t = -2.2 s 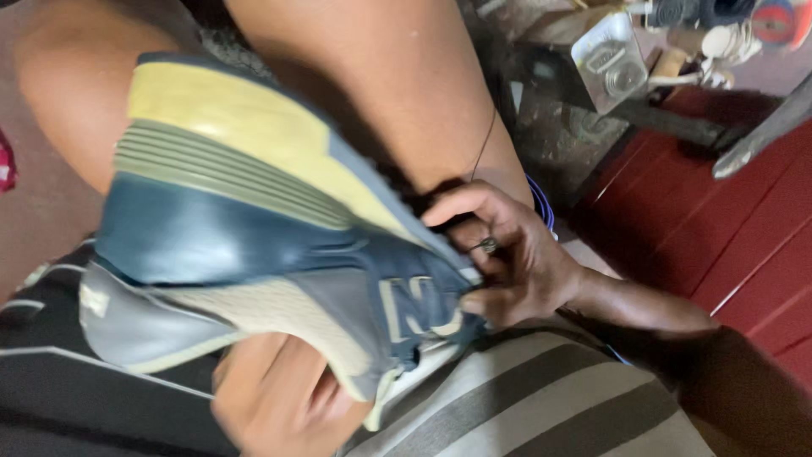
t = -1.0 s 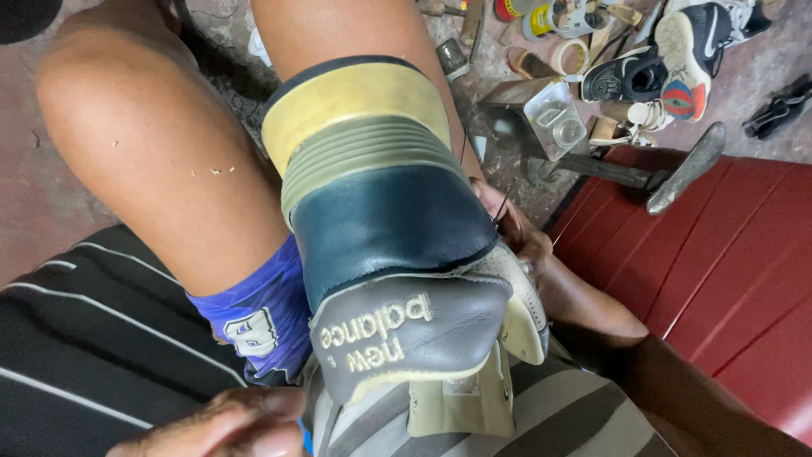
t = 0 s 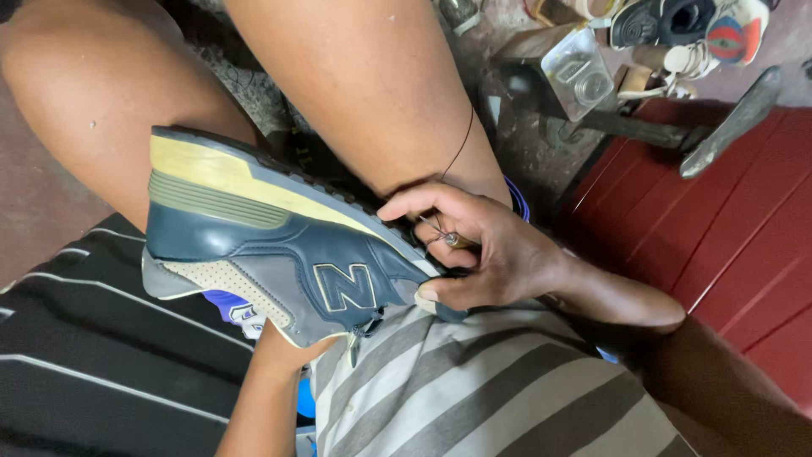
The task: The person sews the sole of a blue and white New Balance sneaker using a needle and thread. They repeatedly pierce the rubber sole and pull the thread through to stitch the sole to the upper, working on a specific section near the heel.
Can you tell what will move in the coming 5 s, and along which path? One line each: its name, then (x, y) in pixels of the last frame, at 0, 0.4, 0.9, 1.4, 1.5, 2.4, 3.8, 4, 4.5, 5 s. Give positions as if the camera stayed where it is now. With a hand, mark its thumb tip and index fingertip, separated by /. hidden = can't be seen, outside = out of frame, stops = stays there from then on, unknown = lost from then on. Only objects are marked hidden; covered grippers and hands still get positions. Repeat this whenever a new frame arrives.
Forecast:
wooden-handled sewing awl: (453, 239) (466, 246) (458, 235) (514, 173) (506, 178) (448, 183) (443, 338) (426, 358) (387, 403) (399, 400)
black thread: (457, 152) (456, 167) (470, 150) (473, 185) (468, 120) (464, 114) (370, 227) stops
left hand: (355, 313)/(343, 278) (357, 314)/(349, 282) (341, 302)/(320, 268) (366, 325)/(360, 290) (370, 317)/(366, 283) unknown
right hand: (430, 298)/(387, 215) (480, 302)/(447, 197) (450, 275)/(439, 234) (500, 184)/(493, 210) (500, 184)/(490, 207) (428, 196)/(449, 223) (398, 351)/(354, 345) (380, 385)/(312, 385) (366, 394)/(305, 404) (379, 380)/(326, 403)

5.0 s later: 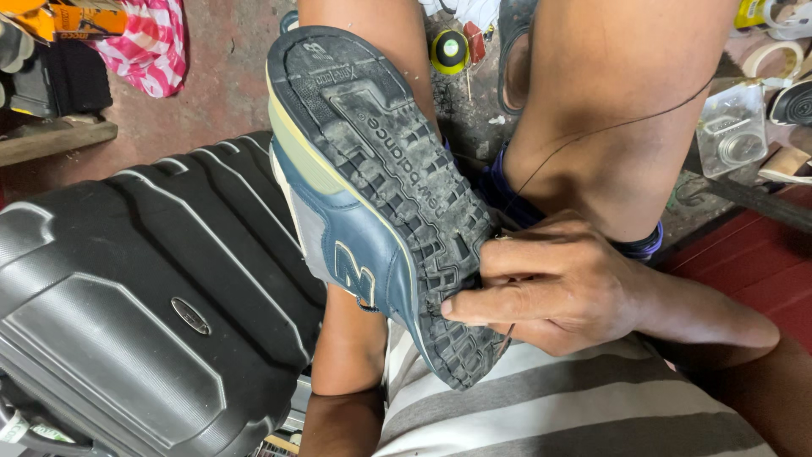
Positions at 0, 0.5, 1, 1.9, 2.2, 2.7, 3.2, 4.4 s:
wooden-handled sewing awl: (510, 333) (508, 330) (507, 347) (499, 326) (542, 305) (533, 296) (526, 288) hidden
right hand: (485, 314)/(451, 305) (477, 316)/(447, 305) (466, 337)/(459, 319) (452, 346)/(446, 307) (543, 261)/(535, 248) (488, 316)/(445, 304) (505, 310)/(463, 298) (541, 293)/(503, 274)

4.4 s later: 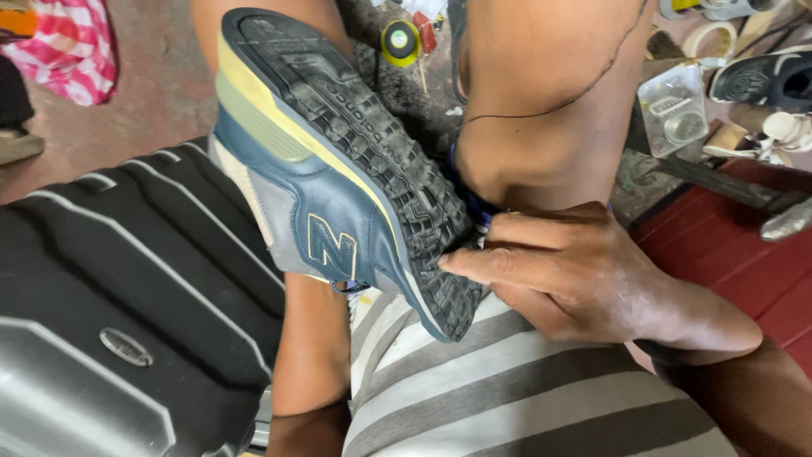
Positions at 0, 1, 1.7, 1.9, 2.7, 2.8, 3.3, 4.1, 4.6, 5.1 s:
blue and grey New Balance sneaker: (345, 178) (374, 159) (458, 163) (442, 140) (521, 155) (529, 154) (496, 141) (439, 158) (416, 155) (402, 158)
black thread: (577, 98) (577, 98) (577, 98) (577, 98) (447, 186) (447, 183) (572, 88) (563, 87) (540, 102) (515, 105)
right hand: (492, 276)/(450, 260) (506, 240)/(498, 230) (568, 211)/(564, 206) (575, 207)/(568, 201) (595, 209)/(604, 205) (598, 204)/(605, 203) (583, 210)/(588, 204) (565, 223)/(550, 209) (563, 219)/(540, 203) (555, 221)/(536, 206)

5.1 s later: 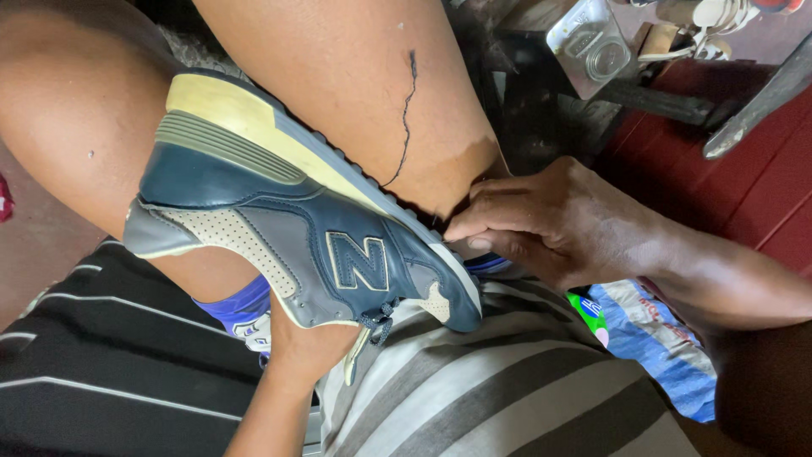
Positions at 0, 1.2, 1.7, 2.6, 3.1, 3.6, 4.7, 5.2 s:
blue and grey New Balance sneaker: (304, 213) (299, 196) (311, 207) (293, 221) (282, 216) (296, 205) (305, 204) (297, 210)
wooden-handled sewing awl: hidden (465, 242) (480, 228) (506, 202) (522, 200) (442, 170) (732, 56) (451, 129)
black thread: (406, 124) (414, 109) (411, 119) (381, 125) (387, 114) (403, 119) (465, 135) (407, 143)
left hand: (375, 286)/(358, 255) (358, 304)/(356, 266) (361, 307)/(361, 268) (367, 289)/(358, 265) (362, 281)/(352, 263) (368, 274)/(358, 255) (368, 268)/(360, 245) (359, 284)/(332, 246)
right hand: (483, 241)/(457, 234) (494, 245)/(465, 230) (478, 252)/(478, 232) (474, 231)/(537, 192) (497, 232)/(511, 203) (470, 162)/(460, 149) (694, 65)/(700, 54) (475, 121)/(470, 109)

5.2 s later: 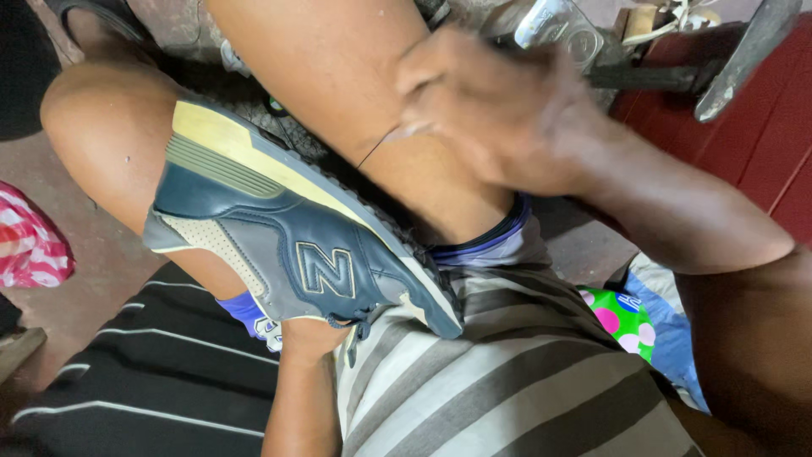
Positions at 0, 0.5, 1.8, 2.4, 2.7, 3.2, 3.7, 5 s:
blue and grey New Balance sneaker: (298, 228) (311, 220) (304, 220) (307, 222) (308, 220) (308, 217) (302, 214) (265, 255)
wooden-handled sewing awl: (409, 131) (648, 22) (460, 164) (439, 200) (436, 198) (481, 221) (474, 225) (460, 245)
black thread: (374, 150) (470, 191) (411, 210) (404, 228) (406, 233) (424, 243) (421, 250) (419, 277)
left hand: (364, 290)/(334, 257) (339, 268)/(311, 227) (415, 227)/(397, 207) (396, 233)/(384, 218) (398, 235)/(388, 217) (382, 240)/(379, 226) (377, 241)/(377, 227) (394, 308)/(373, 290)
right hand: (430, 121)/(421, 110) (605, 45)/(609, 18) (421, 200)/(430, 196) (411, 236)/(406, 226) (419, 242)/(420, 235) (449, 247)/(445, 238) (444, 247)/(437, 241) (444, 266)/(436, 247)

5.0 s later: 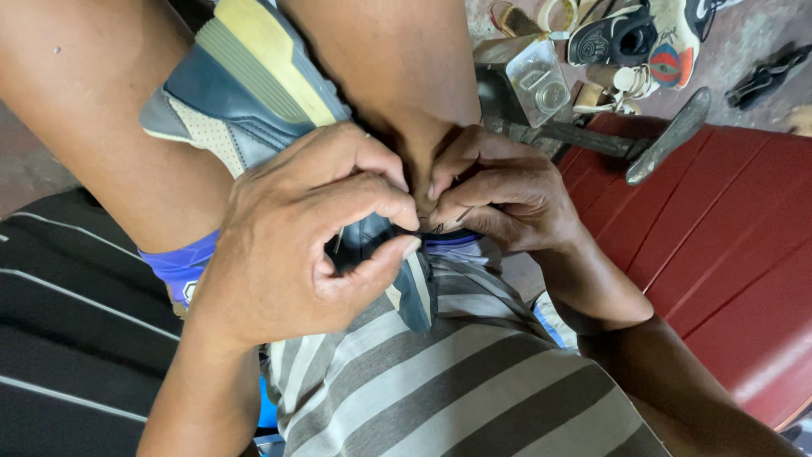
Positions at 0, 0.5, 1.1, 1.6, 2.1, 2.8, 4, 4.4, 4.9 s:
blue and grey New Balance sneaker: (289, 155) (303, 146) (321, 146) (313, 148) (304, 149) (302, 147) (319, 157) stops
wooden-handled sewing awl: (464, 213) (466, 197) (456, 196) (457, 201) (452, 196) (452, 199) (444, 197) (444, 199) (447, 203)
black thread: (429, 228) (430, 219) (418, 213) (424, 218) (419, 212) (421, 214) (412, 211) (415, 215) (414, 220)
left hand: (405, 249)/(398, 219) (403, 240)/(403, 216) (401, 230)/(405, 204) (405, 235)/(414, 200) (415, 222)/(411, 202) (419, 218)/(410, 199) (409, 220)/(405, 201) stops
right hand: (446, 229)/(439, 212) (438, 212)/(437, 202) (424, 209)/(427, 202) (430, 212)/(434, 207) (424, 210)/(430, 204) (423, 216)/(429, 208) (421, 213)/(424, 205) (417, 219)/(423, 209) (420, 222)/(424, 213)

